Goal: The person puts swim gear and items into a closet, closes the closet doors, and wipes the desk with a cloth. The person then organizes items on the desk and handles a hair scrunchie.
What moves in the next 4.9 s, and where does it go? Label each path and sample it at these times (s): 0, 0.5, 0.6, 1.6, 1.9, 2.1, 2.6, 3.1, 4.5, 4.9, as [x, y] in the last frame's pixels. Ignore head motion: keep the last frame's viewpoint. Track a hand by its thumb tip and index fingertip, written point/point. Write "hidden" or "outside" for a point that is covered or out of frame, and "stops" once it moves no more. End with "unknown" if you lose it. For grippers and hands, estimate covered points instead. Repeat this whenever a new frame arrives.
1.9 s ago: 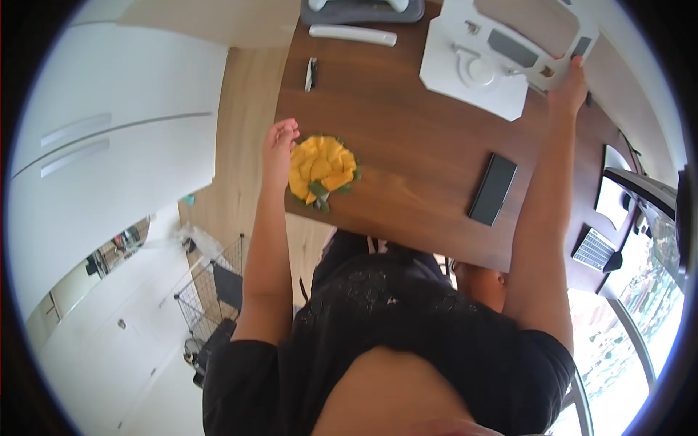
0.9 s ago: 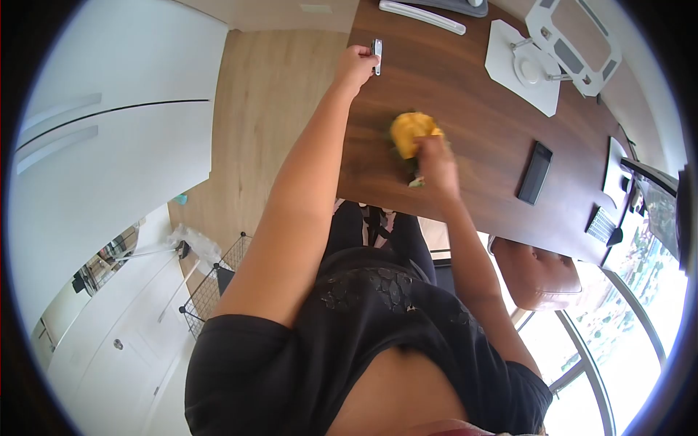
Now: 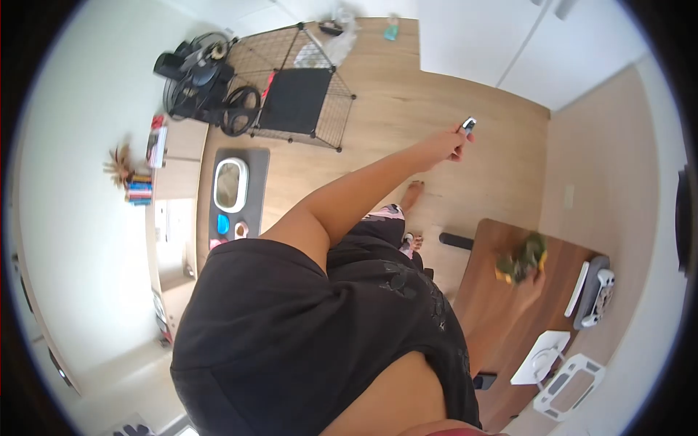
yellow and green cloth: [523, 259] [513, 306] stops
small black and silver stapler: [467, 128] [347, 113] [319, 99] [174, 167] [147, 184] [139, 181] [141, 150] [152, 145] hidden hidden
left hand: [464, 134]/[470, 143] [340, 124]/[350, 119] [312, 114]/[318, 106] [176, 175]/[176, 171] [148, 191]/[145, 188] [140, 188]/[138, 186] [139, 170]/[135, 172] [161, 176]/[162, 177] [172, 126]/[183, 119] [267, 69]/[295, 64]
right hand: [535, 269]/[538, 264] [370, 127]/[380, 117] [321, 102]/[333, 93] [168, 165]/[173, 162] [146, 182]/[151, 181] [138, 179]/[142, 179] [140, 146]/[142, 146] [151, 144]/[152, 144] [257, 176]/[265, 181] [351, 258]/[366, 259]

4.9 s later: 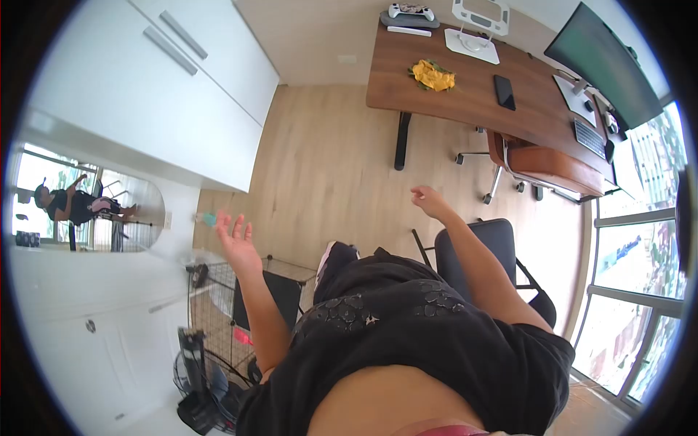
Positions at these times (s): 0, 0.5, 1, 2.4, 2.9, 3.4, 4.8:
yellow and green cloth: [432, 75] [432, 75] [432, 75] [432, 75] [432, 75] [432, 75] [430, 45]
gray zippered carrying case: [409, 21] [409, 21] [409, 21] [410, 19] [409, 12] [385, 6] [342, 5]
white handheld game controller: [411, 12] [411, 12] [411, 12] [471, 84] stops
beige hair scrunchie: [411, 9] [411, 9] [411, 9] [474, 80] stops
long white light bar: [409, 31] [409, 31] [409, 31] [409, 31] [408, 31] [458, 89] [463, 111]
left hand: [219, 226]/[223, 211] [275, 26]/[285, 29] [362, 5]/[365, 10] [392, 16]/[390, 20] [393, 7]/[393, 14] [360, 0]/[363, 8] [317, 5]/[318, 13]
right hand: [412, 199]/[412, 189] [370, 81]/[373, 82] [412, 8]/[411, 13] [474, 78]/[478, 85] [412, 28]/[413, 24] [445, 79]/[452, 84] [421, 38]/[430, 40]

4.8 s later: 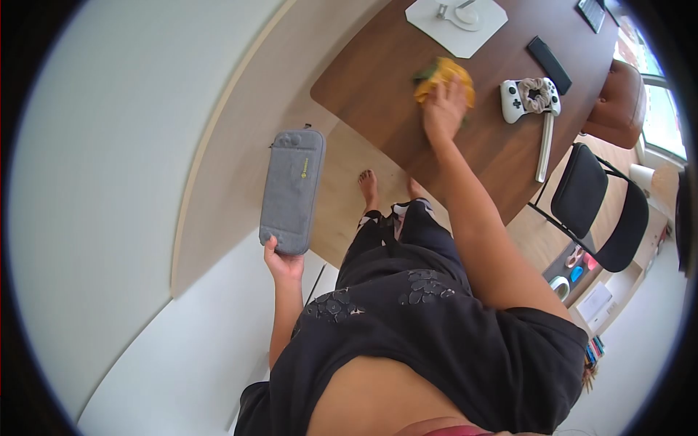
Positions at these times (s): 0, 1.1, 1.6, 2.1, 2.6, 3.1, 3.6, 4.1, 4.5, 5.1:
yellow and green cloth: [444, 83] [300, 150] [368, 112] [483, 175] [492, 137] [507, 185] [507, 185] [502, 185] [501, 186] [456, 116]
gray zippered carrying case: [292, 191] [281, 209] [304, 184] [328, 141] [353, 103] [366, 66] [357, 65] [360, 67] [364, 65] [367, 64]
left hand: [274, 237]/[275, 223] [274, 252]/[277, 242] [275, 225]/[278, 214] [281, 178]/[283, 163] [309, 139]/[310, 123] [333, 91]/[333, 84] [329, 88]/[331, 85] [341, 95]/[330, 98] [342, 93]/[338, 96] [341, 92]/[341, 99]
right hand: [432, 92]/[441, 79] [319, 141]/[303, 142] [380, 134]/[364, 127] [483, 198]/[485, 179] [493, 156]/[494, 142] [505, 202]/[509, 185] [503, 198]/[506, 183] [495, 197]/[504, 180] [494, 196]/[503, 181] [459, 116]/[467, 100]

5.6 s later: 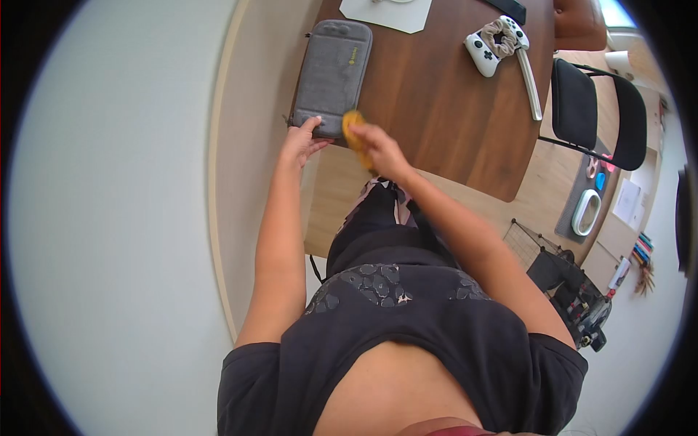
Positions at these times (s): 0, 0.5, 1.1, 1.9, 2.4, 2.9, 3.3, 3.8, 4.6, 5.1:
yellow and green cloth: [357, 136] [391, 74] [368, 132] [416, 109] [486, 116] stops
white handheld game controller: [496, 44] [496, 44] [496, 44] [496, 44] [496, 42] [453, 50] [326, 73] stops
beige hair scrunchie: [499, 38] [499, 38] [499, 38] [499, 38] [497, 38] [452, 45] [322, 69] [320, 70] [322, 66] [478, 25]
left hand: [319, 118]/[322, 123] [320, 118]/[321, 124] [318, 118]/[319, 126] [428, 84]/[423, 88] [482, 52]/[461, 50] [443, 74]/[431, 61] [312, 115]/[304, 104] [312, 114]/[307, 103] [283, 75]/[271, 79] [460, 9]/[461, 14]
right hand: [368, 146]/[352, 129] [404, 79]/[398, 60] [384, 157]/[363, 143] [446, 128]/[434, 117] [532, 37]/[533, 30] [489, 26]/[480, 19] [352, 23]/[344, 20] [346, 28]/[340, 27] [342, 56]/[336, 56] [509, 59]/[515, 46]

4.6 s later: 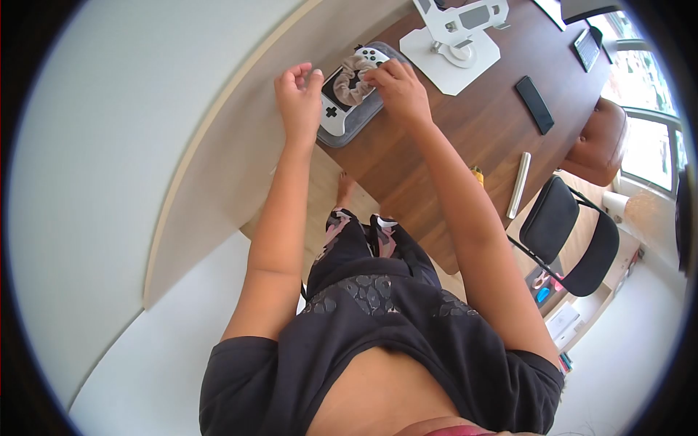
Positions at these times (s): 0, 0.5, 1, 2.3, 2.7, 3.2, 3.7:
beige hair scrunchie: [353, 81] [508, 123] [542, 282] [517, 328] [512, 329] stops
left hand: [319, 70]/[307, 67] [494, 99]/[493, 103] [551, 271]/[548, 274] [524, 328]/[522, 329] [530, 325]/[526, 328] [527, 325]/[522, 326] [523, 331]/[518, 331]
right hand: [375, 82]/[370, 80] [510, 158]/[521, 151] [545, 319]/[542, 313] [513, 344]/[511, 339] [519, 335]/[522, 325] [520, 335]/[519, 329] [521, 338]/[520, 332]

